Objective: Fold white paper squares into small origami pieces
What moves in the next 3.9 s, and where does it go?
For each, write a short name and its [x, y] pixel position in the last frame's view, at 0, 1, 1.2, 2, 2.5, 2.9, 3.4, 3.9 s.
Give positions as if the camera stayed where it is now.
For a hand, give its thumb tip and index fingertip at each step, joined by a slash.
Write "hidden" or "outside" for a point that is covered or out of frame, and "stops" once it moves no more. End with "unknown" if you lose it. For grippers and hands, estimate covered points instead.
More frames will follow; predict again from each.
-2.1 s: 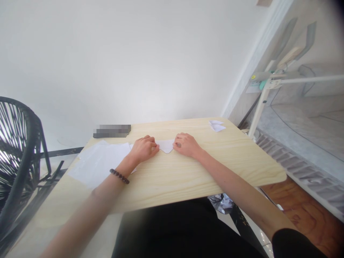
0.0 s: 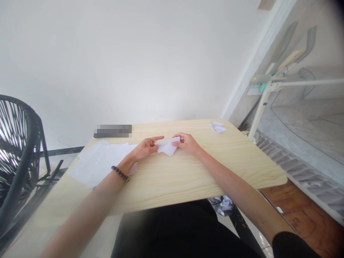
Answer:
left hand: [161, 149]/[164, 137] [165, 147]/[165, 146] [165, 147]/[165, 147] [165, 146]/[165, 146] [161, 151]/[164, 153] [162, 149]/[165, 150] [161, 150]/[165, 151] [164, 149]/[164, 146]
right hand: [174, 144]/[173, 139] [172, 147]/[173, 151] [174, 148]/[171, 150] [172, 147]/[173, 151] [174, 146]/[176, 151] [175, 146]/[177, 150] [176, 144]/[177, 150] [172, 148]/[173, 152]

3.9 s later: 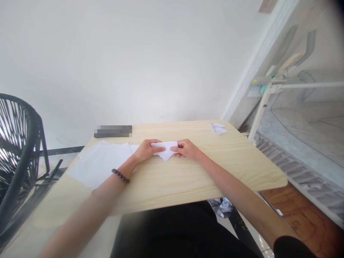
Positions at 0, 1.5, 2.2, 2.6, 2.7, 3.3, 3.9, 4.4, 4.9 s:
folded white paper: [166, 149] [166, 143] stops
left hand: [165, 149]/[164, 146] [160, 143]/[160, 142] [158, 143]/[162, 141] [159, 146]/[163, 144] [160, 146]/[163, 144] [162, 144]/[163, 145] [161, 144]/[162, 146] [161, 147]/[161, 149] [160, 143]/[161, 141]
right hand: [173, 149]/[173, 153] [176, 142]/[176, 149] [176, 143]/[174, 143] [176, 145]/[174, 145] [175, 145]/[174, 145] [172, 144]/[174, 145] [174, 143]/[175, 146] [175, 142]/[177, 148] [174, 143]/[173, 141]

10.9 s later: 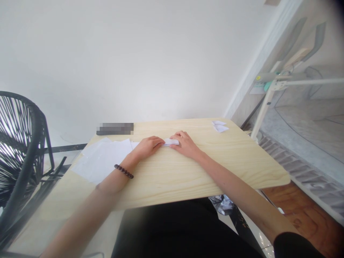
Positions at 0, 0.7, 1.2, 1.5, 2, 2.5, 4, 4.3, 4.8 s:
left hand: [162, 145]/[165, 144] [165, 146]/[167, 144] [161, 143]/[163, 143] [161, 143]/[160, 143] [163, 143]/[163, 141] [163, 142]/[164, 143] [159, 140]/[160, 140] [157, 137]/[159, 137] [162, 141]/[163, 141]
right hand: [172, 146]/[171, 141] [170, 146]/[168, 146] [175, 142]/[172, 142] [175, 141]/[173, 142] [173, 141]/[173, 142] [177, 141]/[175, 143] [177, 138]/[174, 139] [176, 138]/[174, 139] [172, 141]/[169, 141]

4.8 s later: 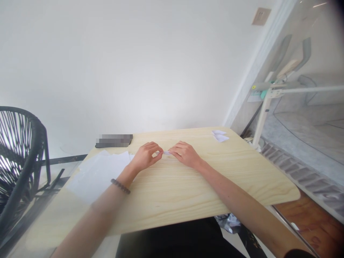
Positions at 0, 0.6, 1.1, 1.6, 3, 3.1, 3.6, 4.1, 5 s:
left hand: [162, 153]/[163, 153] [156, 151]/[158, 150] [161, 154]/[163, 154] [163, 155]/[165, 153] [164, 156]/[157, 152] [164, 157]/[159, 155] [165, 163]/[166, 153] [165, 161]/[168, 149] [163, 153]/[163, 152]
right hand: [172, 153]/[169, 153] [177, 151]/[175, 152] [175, 152]/[172, 155] [173, 154]/[172, 156] [175, 154]/[174, 155] [174, 158]/[172, 158] [174, 158]/[174, 158] [174, 159]/[176, 159] [177, 153]/[172, 153]

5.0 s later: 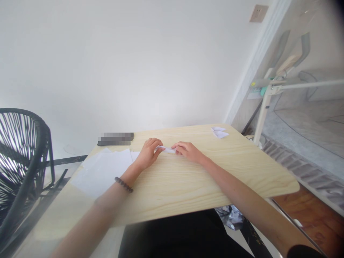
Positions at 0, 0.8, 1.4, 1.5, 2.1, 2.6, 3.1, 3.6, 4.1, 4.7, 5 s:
folded white paper: [168, 150] [167, 149] [166, 149] [166, 149] [167, 148] [168, 147] [168, 147] [163, 155] [160, 159] [160, 163] [160, 164]
left hand: [164, 149]/[163, 148] [166, 151]/[164, 147] [166, 151]/[164, 148] [166, 151]/[165, 148] [166, 150]/[164, 148] [165, 150]/[167, 147] [163, 148]/[165, 143] [167, 150]/[168, 151] [166, 150]/[168, 154] [168, 152]/[169, 156] [169, 154]/[168, 157]
right hand: [177, 149]/[172, 149] [176, 148]/[173, 146] [173, 150]/[169, 148] [173, 150]/[170, 150] [174, 150]/[172, 150] [175, 148]/[171, 147] [175, 147]/[174, 141] [174, 149]/[171, 148] [173, 151]/[169, 151] [174, 152]/[172, 153] [173, 156]/[172, 160]

